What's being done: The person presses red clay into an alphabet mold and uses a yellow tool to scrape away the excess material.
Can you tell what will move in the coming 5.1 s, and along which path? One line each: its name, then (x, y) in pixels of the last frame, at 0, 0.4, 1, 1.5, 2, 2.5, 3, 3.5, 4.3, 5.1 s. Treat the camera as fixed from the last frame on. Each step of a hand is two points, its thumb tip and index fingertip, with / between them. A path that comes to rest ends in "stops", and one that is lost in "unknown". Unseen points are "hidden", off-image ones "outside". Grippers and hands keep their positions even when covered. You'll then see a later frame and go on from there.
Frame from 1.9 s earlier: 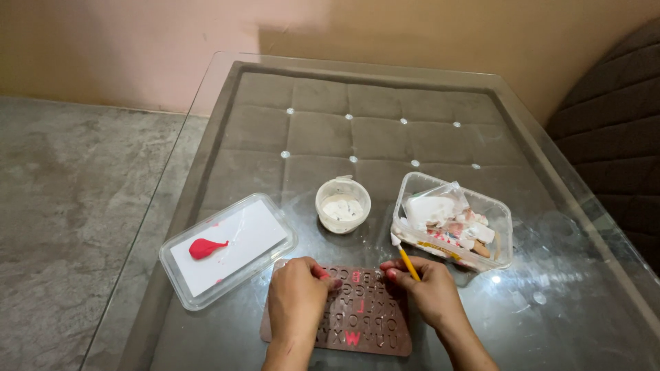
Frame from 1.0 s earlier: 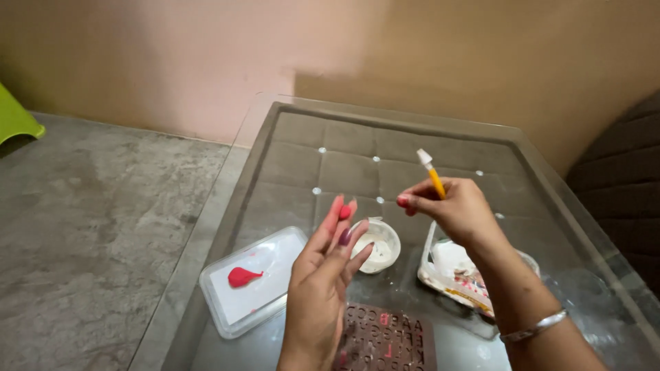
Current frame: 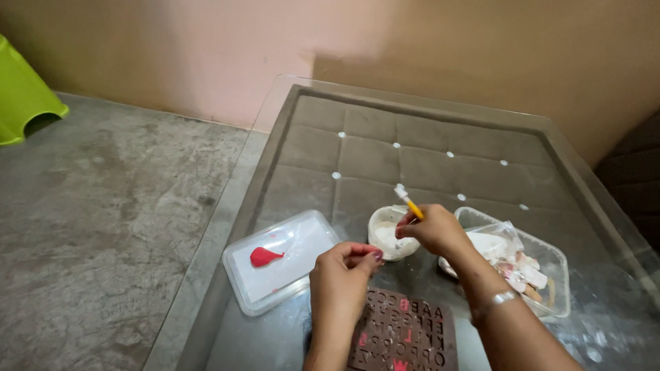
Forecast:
yellow sculpting tool with white tip: (414, 207) (487, 285) (457, 301) (448, 300) (449, 291) (446, 314) (440, 312) (438, 308) (432, 309) (434, 304)
small piece of red clay: (452, 261) (460, 284) (432, 310) (425, 309) (421, 308) (418, 308) (417, 308) (418, 306) (415, 303) (413, 303)
small piece of red clay: (369, 253) (382, 289) (378, 302) (387, 297) hidden hidden hidden hidden hidden hidden
left hand: (376, 256)/(372, 255) (391, 293)/(390, 296) (373, 310)/(378, 310) (397, 301)/(384, 302) (414, 302)/(386, 288) (411, 304)/(376, 283) (399, 305)/(370, 284) (393, 322)/(359, 293) (375, 312)/(363, 292) (373, 312)/(364, 294)
right hand: (402, 233)/(404, 230) (458, 287)/(452, 286) (434, 317)/(435, 312) (435, 313)/(433, 301) (442, 300)/(439, 292) (443, 319)/(439, 303) (443, 316)/(441, 308) (441, 307)/(443, 306) (434, 312)/(437, 306) (434, 307)/(435, 299)

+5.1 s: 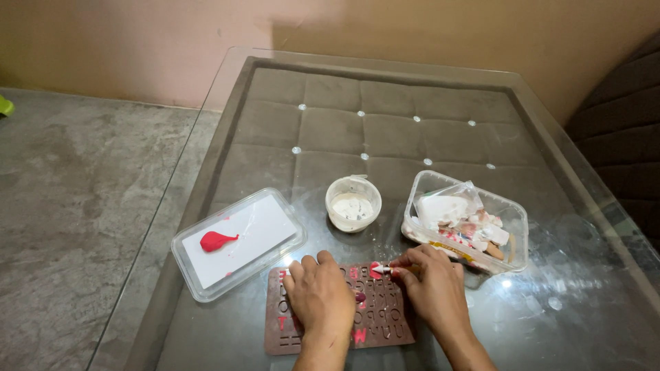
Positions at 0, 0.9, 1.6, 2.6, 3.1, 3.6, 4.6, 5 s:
right hand: (395, 273)/(397, 265) (397, 270)/(399, 265) (395, 278)/(393, 269) (403, 280)/(401, 269) (395, 279)/(393, 269) (390, 271)/(402, 265) (386, 283)/(389, 268) (392, 278)/(391, 263)

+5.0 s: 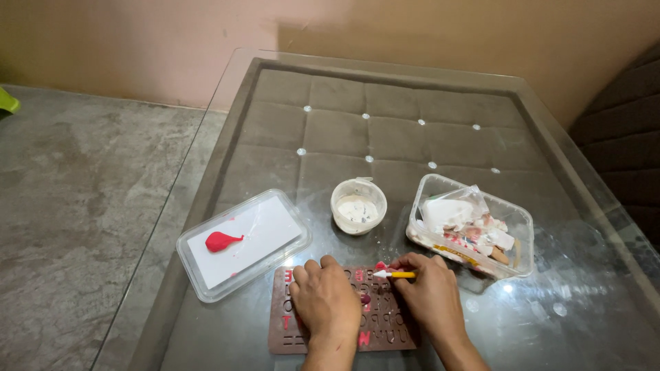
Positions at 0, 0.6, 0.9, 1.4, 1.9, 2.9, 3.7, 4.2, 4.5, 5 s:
yellow sculpting tool with white tip: (400, 274) (390, 263) (383, 260) (417, 261) (377, 260) (382, 264) (383, 267) (399, 265) (396, 273) (388, 273)
brown alphabet mold: (344, 308) (344, 308) (344, 308) (344, 308) (349, 308) (377, 309) stops
small piece of red clay: (382, 267) (380, 268) (389, 267) (402, 266) (389, 265) (358, 265) (369, 267) stops
left hand: (339, 285)/(328, 271) (343, 287)/(329, 272) (341, 285)/(329, 269) (342, 282)/(325, 266) (315, 270)/(306, 262) (323, 264)/(313, 265) (368, 247)/(370, 261) (364, 256)/(365, 271) (368, 262)/(373, 275) (364, 253)/(369, 264)
right hand: (398, 280)/(397, 265) (392, 268)/(385, 258) (383, 263)/(383, 255) (408, 265)/(407, 266) (380, 261)/(383, 254) (372, 272)/(368, 260) (387, 276)/(378, 252) (384, 273)/(369, 252) (390, 277)/(373, 263) (390, 274)/(371, 252)

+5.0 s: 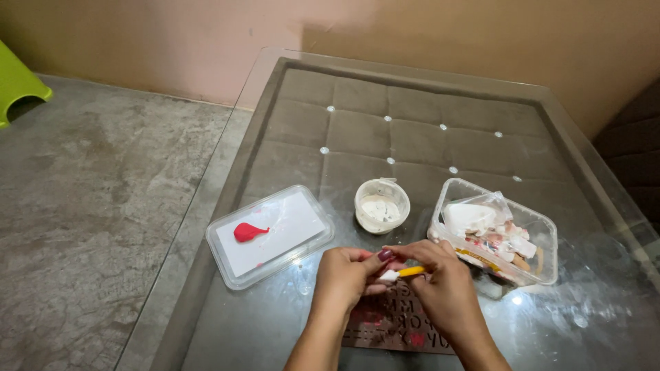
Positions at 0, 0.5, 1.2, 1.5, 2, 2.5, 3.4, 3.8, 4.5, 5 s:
yellow sculpting tool with white tip: (407, 272) (420, 265) (414, 268) (398, 278) (386, 289) (413, 269) (392, 270) stops
small piece of red clay: (393, 265) (397, 264) (391, 263) (387, 267) (379, 274) stops
left hand: (383, 252)/(387, 263) (384, 253)/(387, 260) (381, 250)/(386, 265) (349, 261)/(348, 265) (347, 272)/(337, 272) (370, 279)/(329, 259) (375, 281)/(341, 256) stops
right hand: (410, 274)/(392, 251) (405, 270)/(395, 253) (402, 271)/(396, 252) (400, 284)/(388, 265) (396, 289)/(383, 274) (406, 280)/(411, 257) (402, 274)/(405, 268) stops

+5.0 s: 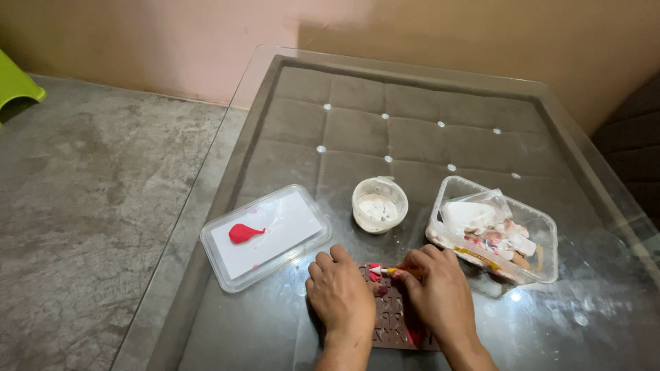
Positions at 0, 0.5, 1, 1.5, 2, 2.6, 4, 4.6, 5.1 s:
yellow sculpting tool with white tip: (393, 271) (397, 275) (397, 270) (398, 272) (396, 275) (398, 277) (401, 271) (393, 271) (408, 251)
left hand: (370, 285)/(339, 260) (370, 283)/(339, 259) (368, 283)/(339, 260) (370, 284)/(340, 260) (368, 282)/(339, 259) (358, 279)/(339, 260) (365, 281)/(340, 259) stops
right hand: (397, 276)/(406, 270) (401, 278)/(408, 270) (399, 275)/(406, 267) (401, 276)/(409, 267) (401, 280)/(405, 266) (401, 282)/(407, 270) (403, 277)/(411, 267) (398, 277)/(405, 264) (403, 256)/(408, 250)

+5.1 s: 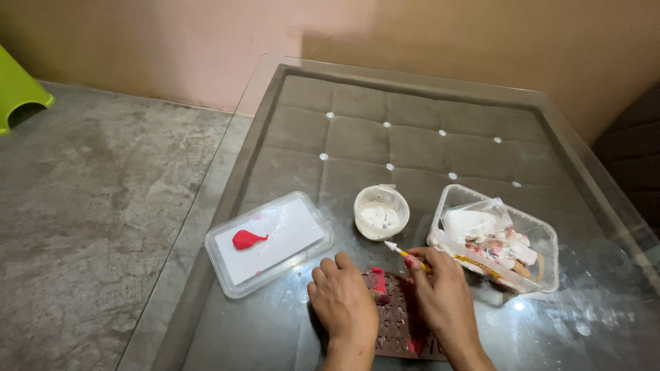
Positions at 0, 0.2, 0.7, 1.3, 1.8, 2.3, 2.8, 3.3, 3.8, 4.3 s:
yellow sculpting tool with white tip: (409, 259) (385, 267) (388, 276) (386, 291) (386, 297) (419, 267) (391, 280) stops
left hand: (367, 289)/(342, 268) (357, 279)/(344, 265) (348, 276)/(342, 267) (335, 268)/(330, 259) (338, 271)/(325, 253) (379, 260)/(384, 264) (346, 272)/(336, 274) (347, 288)/(345, 288) (347, 293)/(345, 288) (349, 293)/(344, 289)
right hand: (404, 263)/(410, 257) (394, 279)/(384, 256) (390, 286)/(382, 267) (390, 300)/(384, 273) (386, 303)/(380, 286) (388, 277)/(396, 266) (383, 285)/(393, 281) (375, 287)/(392, 281) (385, 290)/(398, 276) (385, 289)/(397, 275)

